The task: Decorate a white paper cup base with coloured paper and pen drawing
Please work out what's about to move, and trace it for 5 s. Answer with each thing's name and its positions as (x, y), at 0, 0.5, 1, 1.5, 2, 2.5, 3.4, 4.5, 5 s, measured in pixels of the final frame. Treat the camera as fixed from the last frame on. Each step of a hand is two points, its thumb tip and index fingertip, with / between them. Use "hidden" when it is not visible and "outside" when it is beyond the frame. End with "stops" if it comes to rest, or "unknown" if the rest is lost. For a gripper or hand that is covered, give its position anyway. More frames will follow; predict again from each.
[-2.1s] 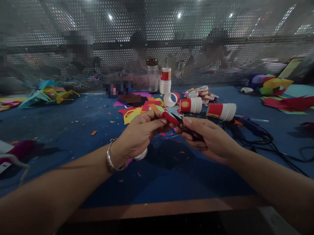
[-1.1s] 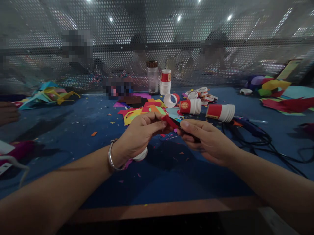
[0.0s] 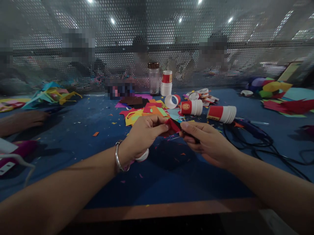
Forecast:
small red paper piece: (170, 125) (169, 123) (175, 130) (176, 123) (168, 118) (161, 116) (164, 122) (165, 122) (168, 121)
small dark scissors: (182, 129) (187, 121) (189, 123) (192, 120) (188, 122) (183, 127) (182, 130) stops
left hand: (175, 127)/(173, 127) (172, 124)/(171, 124) (175, 133)/(173, 120) (172, 127)/(174, 124) (162, 121)/(167, 119) (157, 118)/(162, 115) (166, 127)/(168, 110) (167, 128)/(166, 113) (171, 125)/(162, 110)
right hand: (179, 122)/(182, 137) (185, 114)/(188, 129) (176, 130)/(181, 132) (178, 130)/(184, 128) (176, 129)/(185, 134) (182, 121)/(179, 137) (180, 122)/(179, 138) (178, 124)/(180, 140) (179, 123)/(183, 138)

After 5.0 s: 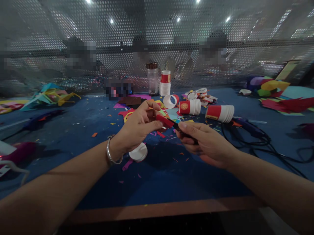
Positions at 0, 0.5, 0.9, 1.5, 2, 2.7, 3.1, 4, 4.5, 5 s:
small red paper piece: (165, 121) (164, 124) (166, 127) (167, 132) (167, 128) (161, 124) (166, 130) (169, 131) (168, 135) (171, 129)
small dark scissors: (179, 129) (178, 131) (178, 132) (177, 133) (179, 131) (178, 130) (177, 133) (182, 121) (182, 129) (183, 125)
left hand: (168, 124)/(159, 111) (166, 129)/(160, 111) (166, 131)/(161, 114) (168, 138)/(165, 120) (168, 133)/(161, 116) (163, 128)/(153, 114) (166, 134)/(159, 119) (169, 135)/(160, 119) (170, 139)/(163, 122) (173, 132)/(168, 124)
right hand: (176, 122)/(180, 138) (176, 124)/(180, 140) (175, 125)/(178, 141) (172, 128)/(179, 142) (174, 123)/(179, 139) (175, 126)/(180, 141) (172, 128)/(178, 143) (178, 122)/(184, 134) (169, 139)/(177, 138) (171, 137)/(176, 134)

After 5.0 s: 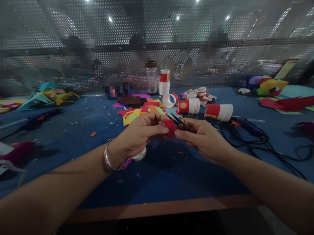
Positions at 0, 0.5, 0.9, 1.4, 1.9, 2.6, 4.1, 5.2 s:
small red paper piece: (169, 128) (161, 122) (154, 116) (163, 128) (166, 130) (171, 130) (170, 128) (173, 129)
small dark scissors: (182, 124) (179, 122) (172, 143) stops
left hand: (172, 131)/(167, 123) (164, 122)/(159, 119) (156, 117)/(152, 113) (167, 128)/(163, 125) (171, 134)/(167, 128) (174, 136)/(170, 123) (173, 132)/(166, 124) (175, 134)/(169, 121)
right hand: (170, 136)/(175, 133) (172, 130)/(178, 132) (173, 147)/(173, 143) (175, 135)/(170, 130) (176, 136)/(172, 138) (175, 135)/(177, 140) (174, 135)/(174, 138) (175, 134)/(178, 138)

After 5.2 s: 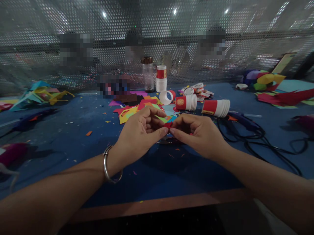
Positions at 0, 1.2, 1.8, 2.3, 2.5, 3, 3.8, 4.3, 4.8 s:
small red paper piece: (168, 126) (168, 125) (167, 126) (165, 128) (165, 129) (168, 128) (169, 127) (171, 132) (158, 122)
left hand: (171, 131)/(165, 117) (174, 134)/(167, 129) (166, 122)/(168, 125) (167, 129)/(164, 123) (167, 130)/(167, 124) (169, 129)/(171, 126) (174, 135)/(173, 126) (170, 134)/(171, 134) (162, 123)/(162, 120)

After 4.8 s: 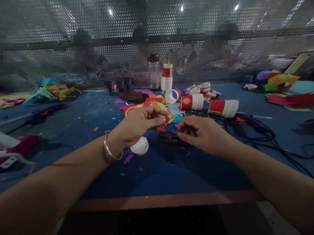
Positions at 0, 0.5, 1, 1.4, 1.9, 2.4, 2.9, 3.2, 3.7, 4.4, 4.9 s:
small red paper piece: (165, 119) (162, 117) (158, 110) (159, 109) (163, 112) (170, 116) (174, 119) (174, 119) (173, 119) (182, 127) (180, 124)
small dark scissors: (175, 138) (177, 138) (179, 131) (181, 125) (182, 123) (185, 122) (184, 124) (184, 124) (184, 123) (188, 116) (194, 110)
left hand: (169, 121)/(169, 118) (164, 117)/(163, 115) (155, 110)/(158, 109) (156, 110)/(158, 108) (162, 113)/(162, 112) (175, 117)/(172, 115) (177, 119)/(172, 118) (178, 119)/(173, 119) (178, 119)/(173, 117) (181, 125)/(184, 127) (184, 130)/(183, 121)
right hand: (178, 135)/(181, 137) (180, 142)/(183, 143) (176, 128)/(183, 136) (178, 122)/(185, 129) (180, 119)/(184, 124) (181, 112)/(181, 129) (180, 117)/(183, 133) (180, 117)/(184, 133) (179, 118)/(187, 133) (181, 117)/(189, 129) (179, 119)/(189, 124)

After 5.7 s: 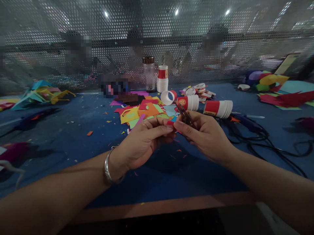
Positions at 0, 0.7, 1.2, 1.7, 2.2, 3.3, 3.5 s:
small red paper piece: (170, 124) (163, 118) (160, 117) (161, 117) (162, 124) (166, 128) (167, 128)
small dark scissors: (185, 116) (181, 118) (179, 124) (178, 126) (177, 132) stops
left hand: (177, 127)/(173, 128) (170, 119)/(166, 121) (167, 119)/(162, 119) (168, 120)/(162, 120) (168, 129)/(163, 127) (168, 131)/(164, 130) (168, 132)/(164, 130)
right hand: (170, 126)/(179, 129) (178, 115)/(176, 132) (176, 117)/(174, 138) (175, 119)/(173, 139) (173, 122)/(176, 145) (168, 127)/(182, 146) (167, 129)/(183, 145)

